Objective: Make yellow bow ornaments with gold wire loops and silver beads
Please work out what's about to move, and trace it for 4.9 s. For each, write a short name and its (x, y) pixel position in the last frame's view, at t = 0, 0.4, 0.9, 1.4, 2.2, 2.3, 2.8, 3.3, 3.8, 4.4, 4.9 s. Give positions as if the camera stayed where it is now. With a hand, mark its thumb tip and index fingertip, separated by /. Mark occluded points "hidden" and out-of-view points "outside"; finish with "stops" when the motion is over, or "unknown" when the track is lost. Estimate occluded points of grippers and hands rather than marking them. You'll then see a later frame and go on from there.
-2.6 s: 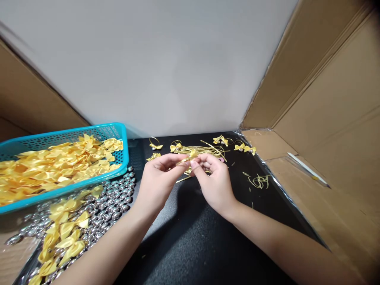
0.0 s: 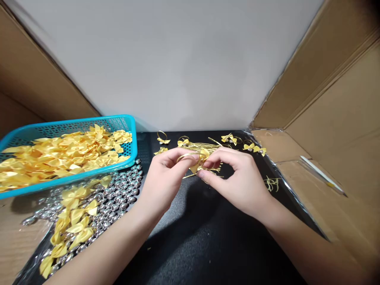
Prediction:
yellow ribbon bow: (199, 159) (200, 161) (200, 162) (200, 161) (195, 158) (196, 158) (198, 157) (189, 147) (190, 147) (198, 155) (197, 153)
long gold cord: (199, 165) (208, 180) (207, 184) (205, 177) (196, 174) (197, 175) (200, 178) (201, 165) (197, 160) (201, 174) (197, 169)
left hand: (199, 157)/(201, 162) (199, 157)/(202, 165) (199, 158)/(202, 164) (201, 158)/(203, 165) (197, 155)/(198, 158) (197, 155)/(199, 159) (199, 156)/(199, 158) (188, 147)/(189, 152) (190, 148)/(191, 151) (197, 155)/(197, 158) (196, 152)/(197, 159)
right hand: (201, 171)/(206, 174) (207, 170)/(210, 177) (210, 174)/(211, 173) (207, 166)/(209, 173) (197, 167)/(198, 170) (199, 167)/(199, 170) (204, 170)/(202, 174) (215, 177)/(216, 180) (207, 161)/(208, 162) (201, 165)/(199, 170) (201, 169)/(200, 172)

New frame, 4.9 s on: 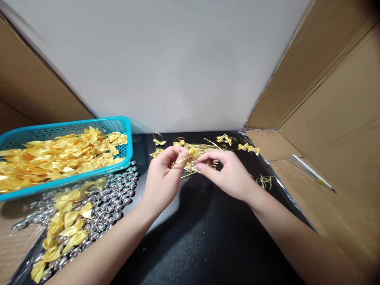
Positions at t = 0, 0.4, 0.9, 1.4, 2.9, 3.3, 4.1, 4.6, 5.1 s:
yellow ribbon bow: (191, 153) (193, 156) (191, 155) (193, 157) (182, 147) (181, 146) (189, 161) stops
long gold cord: (191, 169) (189, 176) (197, 176) (190, 174) (190, 162) (190, 163) (192, 178) stops
left hand: (189, 152)/(191, 158) (190, 153)/(191, 161) (191, 153)/(190, 160) (192, 155)/(192, 160) (181, 145)/(180, 152) (183, 147)/(179, 149) (197, 159)/(194, 167) (197, 162)/(197, 166) (193, 162)/(194, 165)
right hand: (195, 169)/(194, 171) (195, 167)/(195, 173) (205, 172)/(205, 177) (193, 166)/(195, 176) (207, 171)/(210, 176) (207, 163)/(212, 170) (204, 157)/(198, 167) (199, 168)/(200, 174) (195, 172)/(195, 178)

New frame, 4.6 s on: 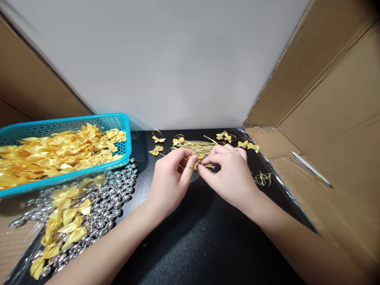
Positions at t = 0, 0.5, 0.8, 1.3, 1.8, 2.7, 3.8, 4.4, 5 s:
yellow ribbon bow: (192, 159) (191, 158) (191, 159) (191, 159) (192, 159) hidden hidden (186, 154) (186, 155)
long gold cord: (194, 173) (193, 173) (197, 175) (202, 179) (196, 174) (202, 180) (205, 185) (193, 159) (190, 165)
left hand: (197, 159)/(197, 163) (193, 159)/(195, 161) (196, 162)/(196, 170) (201, 168)/(201, 174) (197, 160)/(196, 167) (201, 167)/(202, 174) (204, 172)/(206, 178) (190, 154)/(190, 158) (192, 154)/(192, 158)
right hand: (199, 164)/(200, 171) (196, 169)/(195, 174) (198, 161)/(198, 167) (206, 145)/(209, 152) (202, 152)/(203, 158) (207, 159)/(208, 167) (212, 154)/(212, 161) (201, 164)/(204, 174) (208, 153)/(210, 161)

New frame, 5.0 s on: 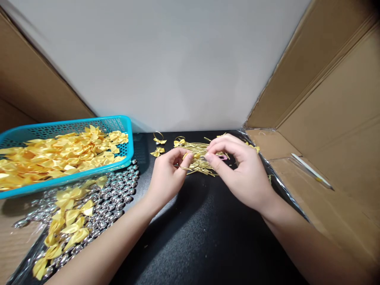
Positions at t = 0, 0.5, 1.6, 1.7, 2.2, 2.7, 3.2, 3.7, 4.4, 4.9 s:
long gold cord: (191, 166) (196, 174) (196, 174) (197, 175) (200, 170) (202, 167) (198, 172) (202, 173) (195, 171) (191, 174)
left hand: (193, 155)/(193, 160) (196, 160)/(197, 161) (200, 161)/(200, 165) (201, 161)/(200, 165) (196, 160)/(196, 163) (192, 157)/(193, 159) (195, 160)/(196, 162) (196, 162)/(198, 166) (193, 159)/(194, 160) (194, 157)/(194, 160)
right hand: (209, 155)/(210, 162) (204, 156)/(202, 156) (206, 159)/(204, 163) (207, 160)/(206, 165) (214, 164)/(213, 172) (216, 186)/(222, 188) (205, 175)/(204, 173) (201, 167)/(205, 168) (198, 168)/(199, 171) (197, 181)/(195, 173)

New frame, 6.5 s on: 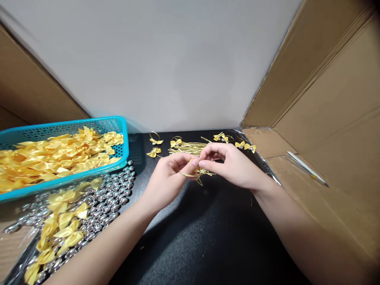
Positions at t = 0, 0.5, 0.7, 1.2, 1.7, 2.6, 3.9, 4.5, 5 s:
yellow ribbon bow: (199, 169) (197, 167) (198, 167) (201, 166) (198, 165) (201, 162) (201, 162) (204, 165) (207, 168)
left hand: (202, 162)/(202, 168) (202, 168)/(205, 169) (202, 169)/(204, 168) (204, 168)/(204, 165) (204, 167)/(199, 165) (203, 166)/(191, 167) (201, 164)/(189, 166) (204, 168)/(192, 169) (204, 170)/(193, 171)
right hand: (198, 163)/(200, 165) (198, 167)/(202, 166) (198, 167)/(203, 166) (201, 159)/(200, 159) (195, 160)/(200, 162) (198, 149)/(201, 153) (198, 150)/(199, 155) (207, 138)/(210, 143) (221, 126)/(224, 132)

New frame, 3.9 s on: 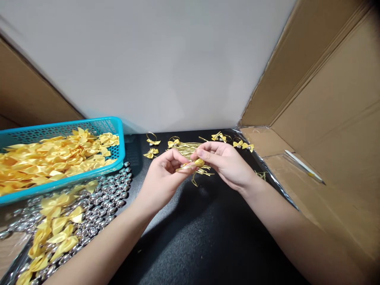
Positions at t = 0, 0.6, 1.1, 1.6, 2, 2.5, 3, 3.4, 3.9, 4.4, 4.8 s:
yellow ribbon bow: (198, 163) (201, 165) (204, 168) (207, 174) (210, 178) (208, 175) (208, 175) (207, 174) (207, 175) (212, 180) (216, 184)
long gold cord: (194, 177) (194, 177) (201, 177) (214, 157) (222, 154) (222, 150) (228, 160) (223, 169) (226, 158) stops
left hand: (198, 165)/(186, 167) (201, 169)/(189, 170) (201, 171)/(190, 171) (204, 177)/(193, 177) (207, 183)/(197, 179) (205, 179)/(196, 177) (206, 179)/(196, 177) (206, 178)/(195, 177) (205, 177)/(195, 177) (210, 185)/(200, 183) (213, 190)/(203, 188)
right hand: (194, 150)/(196, 155) (204, 138)/(207, 144) (218, 125)/(221, 131) (233, 122)/(235, 124) (241, 121)/(244, 122) (238, 121)/(240, 121) (245, 125)/(255, 115) (222, 131)/(223, 130) (239, 120)/(241, 122) (237, 122)/(239, 124) (240, 123)/(242, 125)

